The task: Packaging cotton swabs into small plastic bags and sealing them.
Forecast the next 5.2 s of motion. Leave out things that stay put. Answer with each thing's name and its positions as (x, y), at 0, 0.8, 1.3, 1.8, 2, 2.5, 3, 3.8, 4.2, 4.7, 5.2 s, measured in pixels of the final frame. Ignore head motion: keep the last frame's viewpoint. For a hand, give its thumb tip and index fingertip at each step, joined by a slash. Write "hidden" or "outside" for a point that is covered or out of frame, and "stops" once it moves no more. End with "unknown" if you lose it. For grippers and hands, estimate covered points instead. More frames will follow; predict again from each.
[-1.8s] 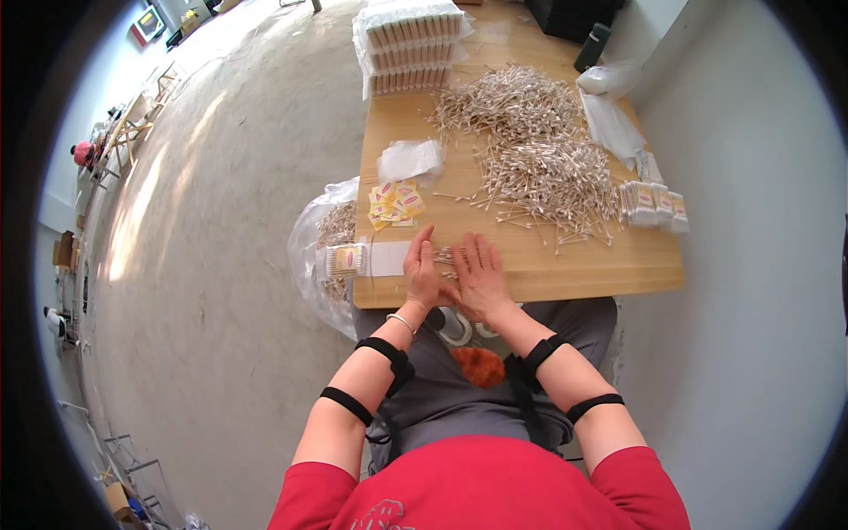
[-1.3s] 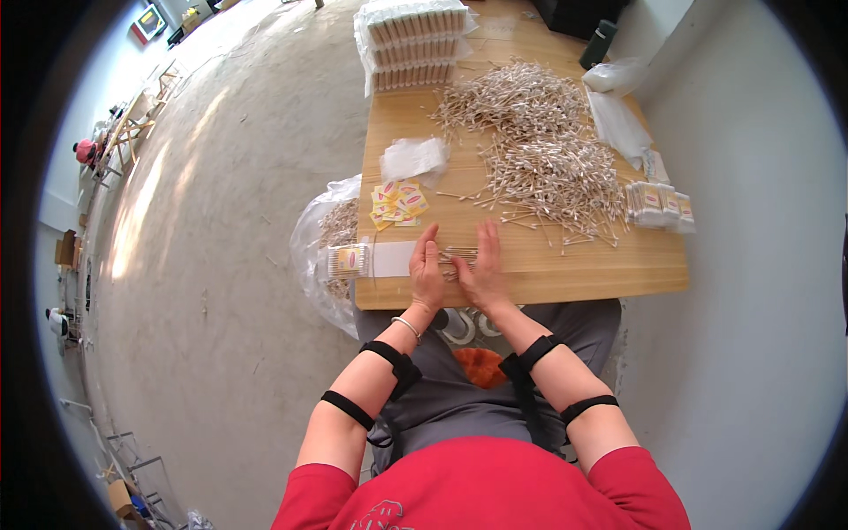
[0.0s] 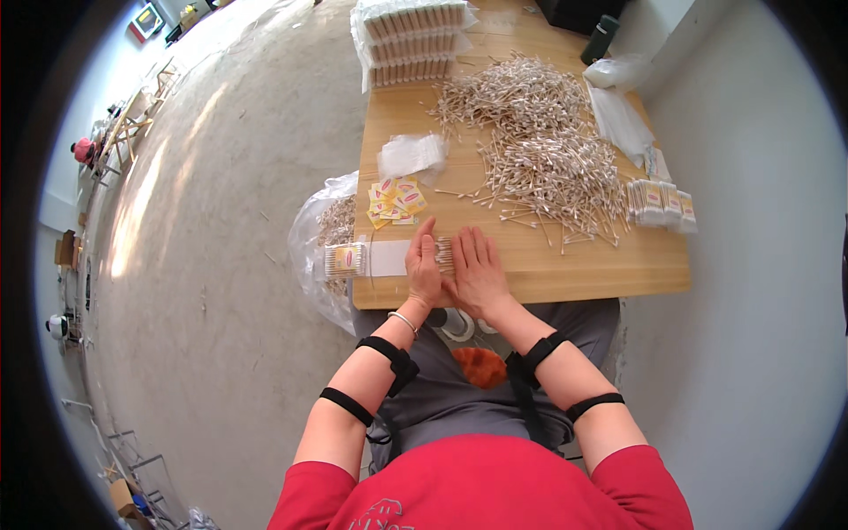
small pinch of cotton swabs: hidden hidden (511, 224) (451, 223) (450, 225) hidden hidden hidden hidden hidden hidden
left hand: (425, 233)/(431, 219) (427, 233)/(432, 217) (424, 234)/(430, 217) (423, 235)/(423, 217) (424, 235)/(423, 217) (423, 235)/(424, 218) (427, 235)/(429, 218) (416, 232)/(423, 218) (417, 232)/(426, 219) (451, 296)/(440, 267) (455, 296)/(443, 262)
right hand: (441, 280)/(459, 237) (462, 235)/(466, 211) (511, 229)/(516, 223) (458, 231)/(453, 221) (459, 226)/(453, 219) (470, 232)/(471, 212) (449, 263)/(464, 228) (438, 275)/(455, 233) stops

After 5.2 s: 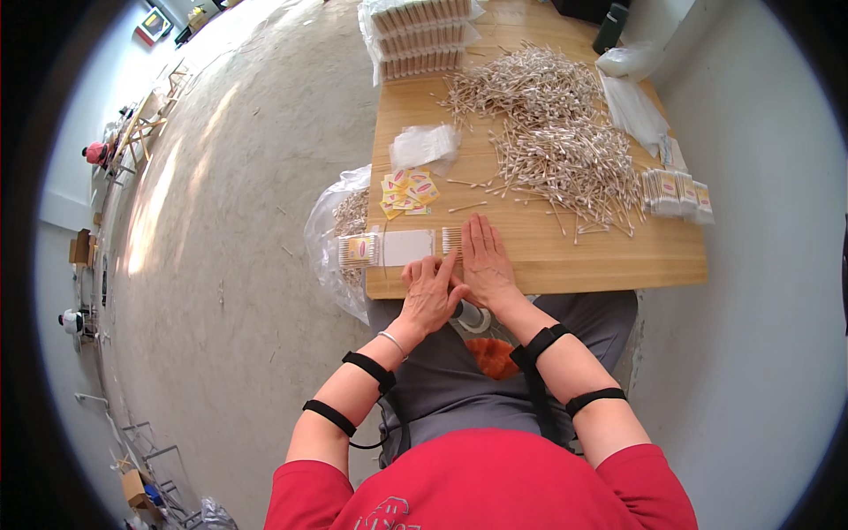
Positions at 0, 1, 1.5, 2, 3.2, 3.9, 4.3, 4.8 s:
row of cotton swabs: (456, 241) (456, 243) (457, 244) (458, 245) (456, 245) (410, 249) (407, 249) (394, 251)
left hand: (467, 286)/(455, 252) (469, 277)/(452, 245) (470, 274)/(453, 242) (466, 265)/(449, 234) (448, 250)/(440, 225) (394, 227)/(398, 210) (349, 237)/(334, 220) (347, 234)/(355, 223)

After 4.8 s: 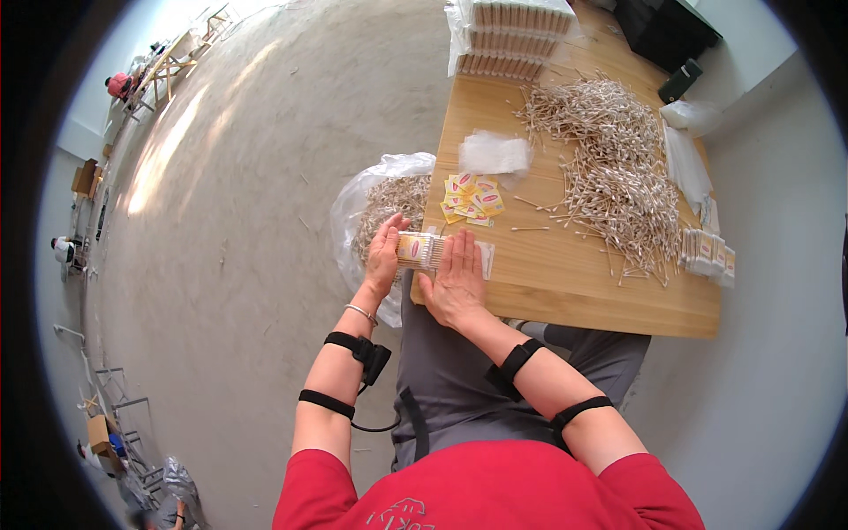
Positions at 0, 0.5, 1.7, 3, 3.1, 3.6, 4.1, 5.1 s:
labeled bag of cotton swabs: (415, 249) (416, 246) (399, 243) (401, 248) (402, 250) (402, 249) (405, 249) (394, 237)
left hand: (393, 225)/(401, 214) (392, 220)/(404, 211) (404, 246)/(410, 251) (413, 251)/(415, 248) (419, 253)/(419, 250) (419, 256)/(417, 248) (422, 258)/(420, 252) (408, 230)/(410, 241)
right hand: (422, 278)/(454, 235) (434, 245)/(462, 212) (426, 240)/(418, 215) (410, 234)/(407, 234) (411, 233)/(410, 234) (412, 232)/(413, 233) (413, 229)/(415, 230) (406, 233)/(408, 221)

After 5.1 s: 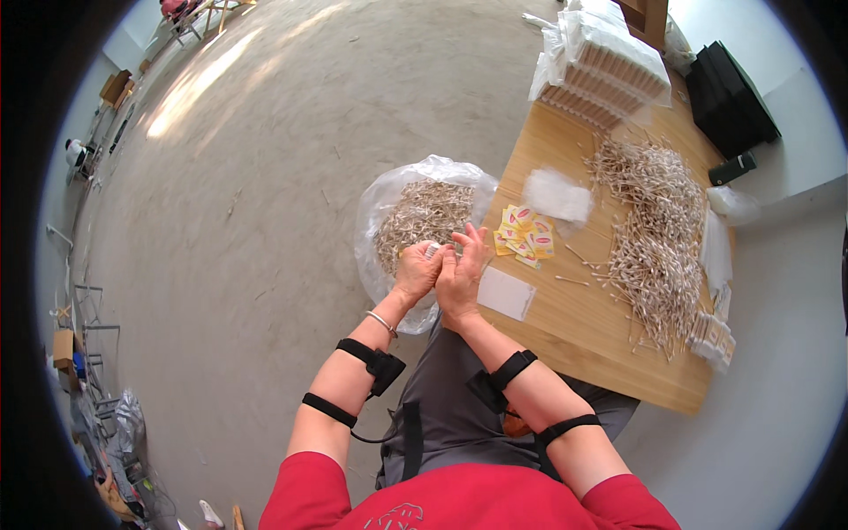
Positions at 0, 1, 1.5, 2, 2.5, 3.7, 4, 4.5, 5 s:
labeled bag of cotton swabs: (435, 252) (499, 295) (527, 330) (551, 361) (558, 353) (556, 328) stops
left hand: (448, 246)/(446, 257) (518, 288)/(513, 290) (546, 393)/(551, 386) (562, 383)/(566, 376) (560, 369)/(567, 365) (554, 319)/(553, 321) (551, 327)/(553, 319) stops
right hand: (448, 250)/(453, 238) (550, 294)/(527, 268) (542, 360)/(547, 352) (561, 364)/(548, 336) (575, 362)/(578, 362) (562, 323)/(563, 331) (563, 331)/(565, 327) (568, 338)/(572, 332) (568, 336)/(574, 332)

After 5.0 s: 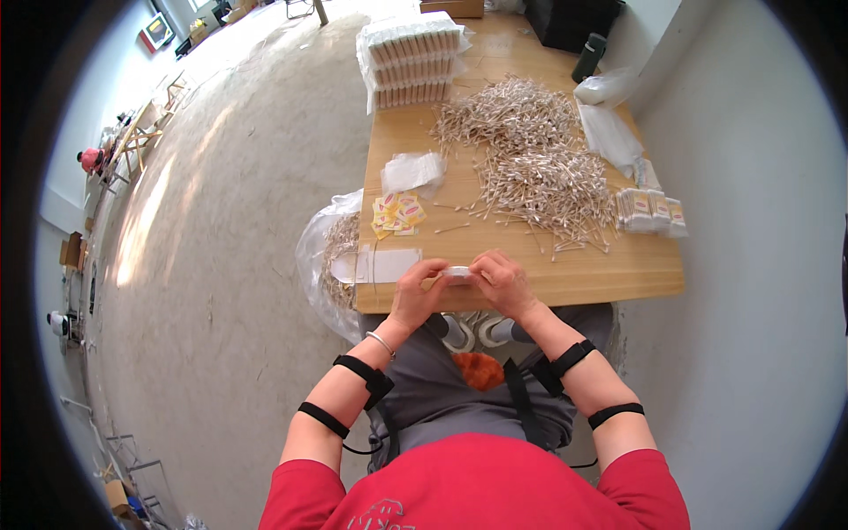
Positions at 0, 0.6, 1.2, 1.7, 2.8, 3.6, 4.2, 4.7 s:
labeled bag of cotton swabs: (457, 273) (454, 271) (458, 271) (459, 270) (462, 271) (670, 269) (666, 248) (674, 252)
left hand: (446, 275)/(445, 265) (443, 269)/(441, 263) (451, 267)/(447, 266) (453, 269)/(450, 264) (451, 271)/(448, 266) (434, 271)/(431, 273) (423, 277)/(420, 278) (440, 281)/(437, 279)
right hand: (473, 274)/(475, 268) (459, 268)/(465, 263) (461, 264)/(470, 262) (468, 262)/(474, 256) (468, 265)/(476, 263) (668, 275)/(666, 279) (666, 262)/(663, 265) (495, 186)/(496, 183)

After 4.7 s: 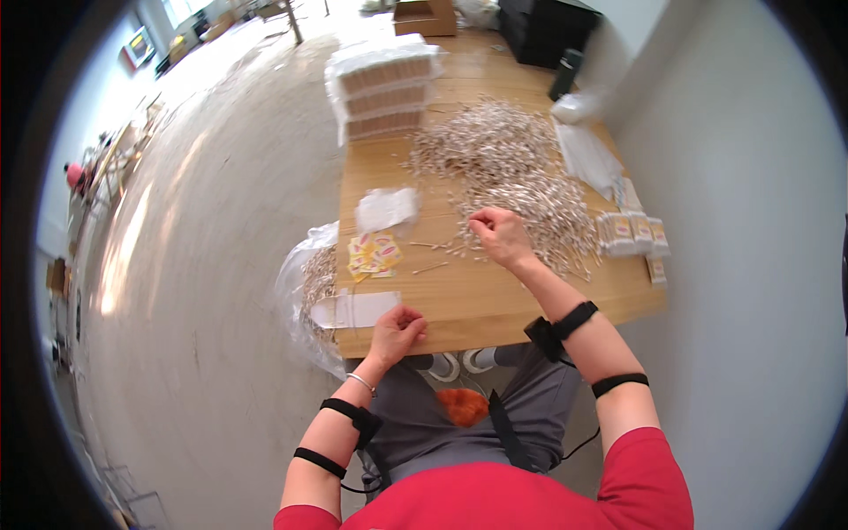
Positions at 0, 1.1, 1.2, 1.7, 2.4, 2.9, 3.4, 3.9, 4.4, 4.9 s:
empty clear plastic bag: hidden (375, 256) (376, 271) (363, 295) (339, 285) (317, 286) (290, 305) (319, 314) stops
left hand: (421, 320)/(418, 319) (394, 296)/(379, 289) (388, 296)/(371, 287) (362, 300)/(363, 298) (327, 298)/(334, 294) (316, 308)/(327, 304) (299, 315)/(311, 312) (330, 320)/(335, 319) (334, 318)/(331, 318) (341, 323)/(342, 327)
right hand: (473, 222)/(474, 218) (390, 240)/(396, 253) (382, 254)/(390, 266) (357, 288)/(374, 293) (347, 306)/(355, 307) (330, 321)/(333, 319) (317, 298)/(320, 295) (338, 297)/(339, 295) (332, 297)/(335, 296) (339, 294)/(344, 295)

